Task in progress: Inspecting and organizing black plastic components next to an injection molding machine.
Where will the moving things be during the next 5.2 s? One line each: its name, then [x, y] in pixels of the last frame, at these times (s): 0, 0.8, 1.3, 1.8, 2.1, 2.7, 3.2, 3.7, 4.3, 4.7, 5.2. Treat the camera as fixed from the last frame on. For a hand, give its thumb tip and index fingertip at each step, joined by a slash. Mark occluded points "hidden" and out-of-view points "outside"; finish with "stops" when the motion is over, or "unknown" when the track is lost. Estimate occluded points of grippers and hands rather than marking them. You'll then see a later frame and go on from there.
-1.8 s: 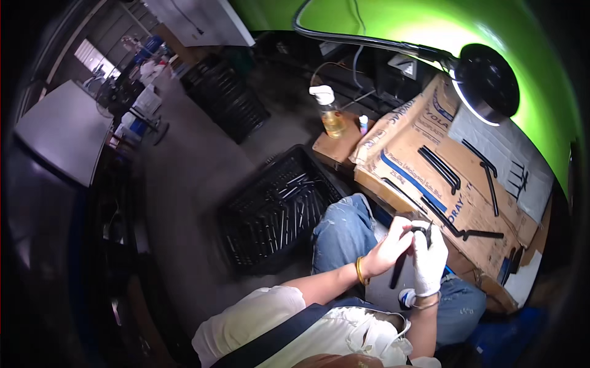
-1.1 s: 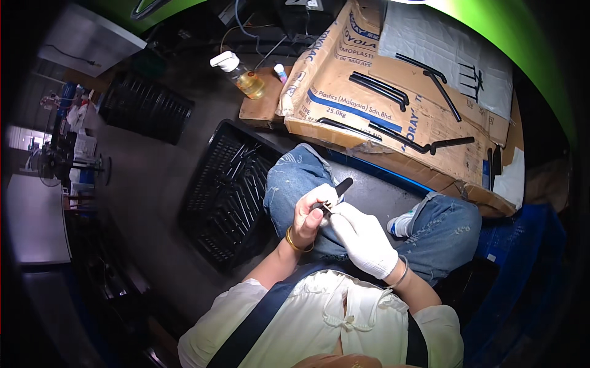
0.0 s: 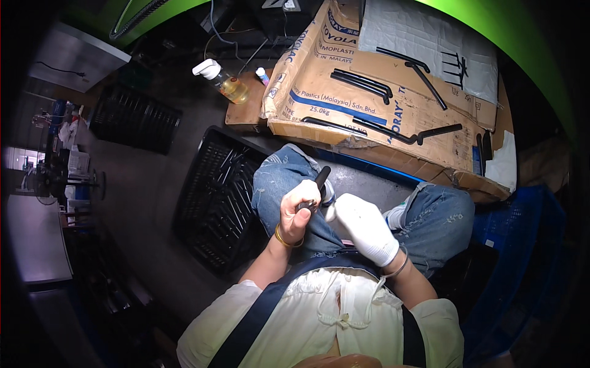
black bent plastic handle: [315, 187] [315, 185] [310, 195] [306, 191] [305, 189] [323, 170] [356, 140] [346, 145] [225, 195] [224, 191] hidden
black trimming knife: [331, 207] [343, 185] hidden hidden hidden hidden hidden hidden hidden hidden hidden
left hand: [306, 212]/[310, 208] [308, 212]/[311, 207] [262, 152]/[284, 167] [258, 147]/[284, 148] [255, 145]/[278, 136] [305, 146]/[325, 142] [363, 166]/[372, 156] [350, 177]/[363, 165] [223, 199]/[228, 202] [235, 199]/[228, 201] [294, 101]/[293, 96]
right hand: [337, 210]/[331, 216] [338, 198]/[334, 198] [330, 195]/[336, 185] [320, 231]/[330, 226] [321, 233]/[331, 231] [337, 216]/[344, 219] [361, 199]/[360, 196] [351, 205]/[352, 201] [370, 197]/[366, 198] [367, 199]/[365, 194] [421, 165]/[413, 164]

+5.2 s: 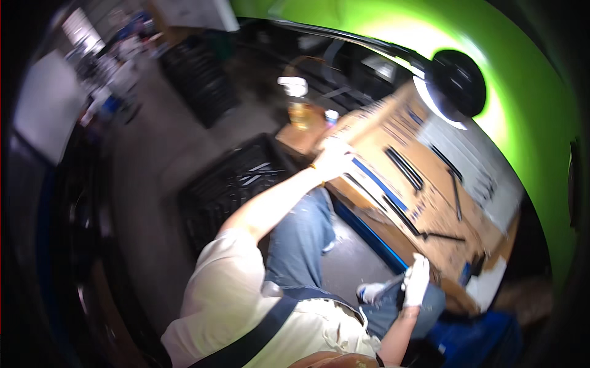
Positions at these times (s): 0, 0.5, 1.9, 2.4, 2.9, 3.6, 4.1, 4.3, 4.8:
black bent plastic handle: [401, 215] [405, 221] [406, 236] [398, 229] [394, 233] [396, 238] stops
left hand: [350, 157]/[351, 153] [390, 210]/[397, 206] [375, 264]/[384, 258] [372, 256]/[382, 241] [366, 256]/[375, 249] [366, 269]/[378, 249] stops
right hand: [419, 259]/[413, 255] [408, 256]/[406, 258] [400, 239]/[390, 242] [381, 273]/[375, 274] [370, 273]/[365, 277] [371, 278]/[366, 280] [370, 281]/[364, 282] stops

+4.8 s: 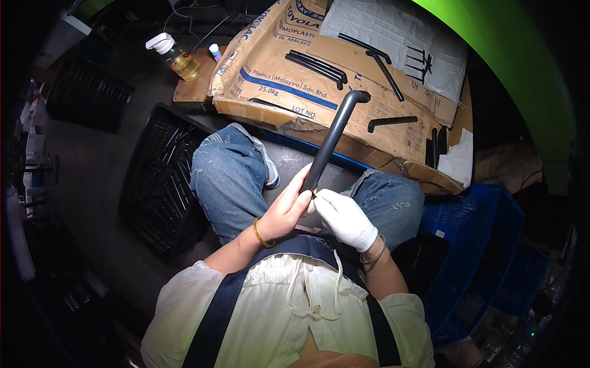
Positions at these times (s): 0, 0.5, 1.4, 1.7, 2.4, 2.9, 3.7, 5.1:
black bent plastic handle: [329, 145] [326, 147] [307, 146] [308, 148] [319, 157] [321, 159] [327, 164] [307, 143]
black trimming knife: [316, 195] [320, 192] [327, 187] [304, 201] [300, 200] [300, 199] [304, 202] [311, 193]
left hand: [310, 196]/[312, 165] [309, 191]/[313, 168] [288, 171]/[309, 169] [283, 171]/[303, 167] [284, 171]/[313, 172] [286, 169]/[314, 172] [292, 172]/[317, 181] [274, 169]/[304, 161]
right hand: [319, 201]/[313, 209] [319, 195]/[317, 193] [329, 187]/[321, 187] [311, 205]/[307, 208] [306, 202]/[307, 201] [305, 203]/[307, 201] [311, 204]/[311, 200] [294, 199]/[307, 182]

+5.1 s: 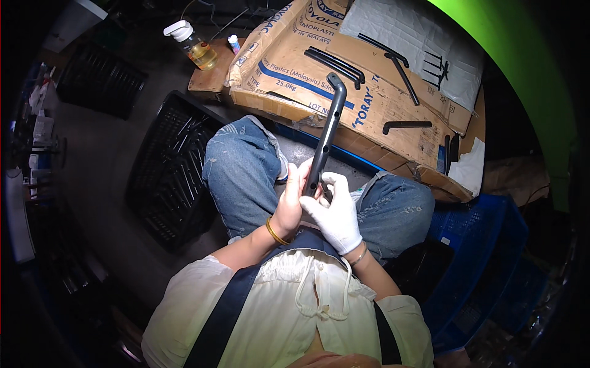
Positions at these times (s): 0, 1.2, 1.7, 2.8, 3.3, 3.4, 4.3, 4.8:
black bent plastic handle: [325, 140] [326, 178] [285, 214] [286, 210] [315, 188] [313, 185] [289, 174] [286, 175]
black trimming knife: [325, 190] hidden [336, 192] [354, 171] [338, 177] [335, 179] [298, 192] [299, 192]
left hand: [291, 163]/[320, 158] [318, 200]/[326, 181] [317, 181]/[323, 174] [316, 185]/[320, 179] [309, 173]/[319, 164] [307, 179]/[325, 168] [291, 193]/[291, 186] [293, 192]/[289, 187]
right hand: [308, 195]/[323, 179] [344, 155]/[346, 149] [339, 188]/[331, 183] [354, 177]/[354, 174] [318, 177]/[319, 164] [311, 186]/[309, 173] [301, 200]/[299, 192] [299, 199]/[298, 195]

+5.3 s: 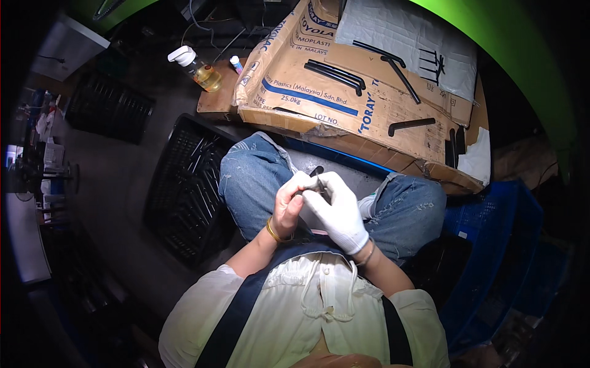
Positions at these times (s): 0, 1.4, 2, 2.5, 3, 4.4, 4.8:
black bent plastic handle: [312, 182] [300, 182] [187, 192] hidden hidden hidden hidden
black trimming knife: [324, 190] hidden hidden [342, 205] [391, 171] hidden outside
left hand: [298, 196]/[306, 196] [264, 144]/[291, 137] [177, 198]/[172, 197] [260, 87]/[256, 79] [349, 144]/[352, 121] outside outside
right hand: [310, 191]/[311, 186] [305, 223]/[317, 219] [325, 201]/[325, 205] [341, 209]/[340, 202] [386, 171]/[380, 169] unknown

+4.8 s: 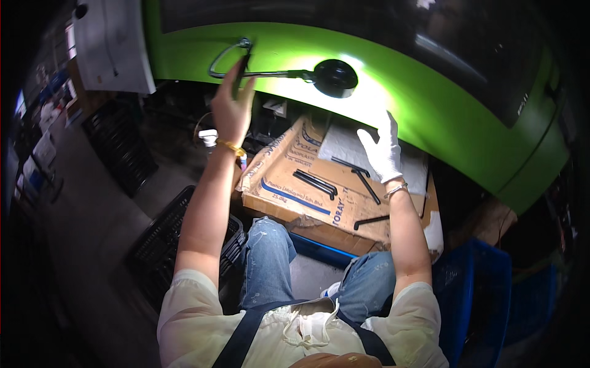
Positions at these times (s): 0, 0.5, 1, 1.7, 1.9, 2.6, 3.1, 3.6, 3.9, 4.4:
black trimming knife: [242, 70] [240, 160] [248, 119] [237, 43] [245, 43] [246, 48] [240, 74] [247, 68] [248, 41] [223, 66]
black gooseneck lamp: [335, 78] [284, 114] [289, 122] [329, 41] [334, 42] [332, 54] [317, 87] [316, 85] [330, 45] [342, 54]
left hand: [252, 79]/[240, 68] [254, 158]/[251, 145] [244, 101]/[248, 95] [266, 42]/[277, 46] [275, 43]/[281, 47] [276, 53]/[282, 61] [268, 76]/[274, 79] [280, 73]/[279, 79] [279, 45]/[286, 53] [233, 60]/[235, 60]
right hand: [360, 136]/[382, 112] [370, 215]/[372, 217] [351, 170]/[360, 153] [318, 51]/[324, 24] [320, 51]/[329, 26] [344, 100]/[366, 70] [379, 147]/[391, 133] [366, 152]/[378, 138] [319, 85]/[327, 56] [275, 63]/[285, 59]

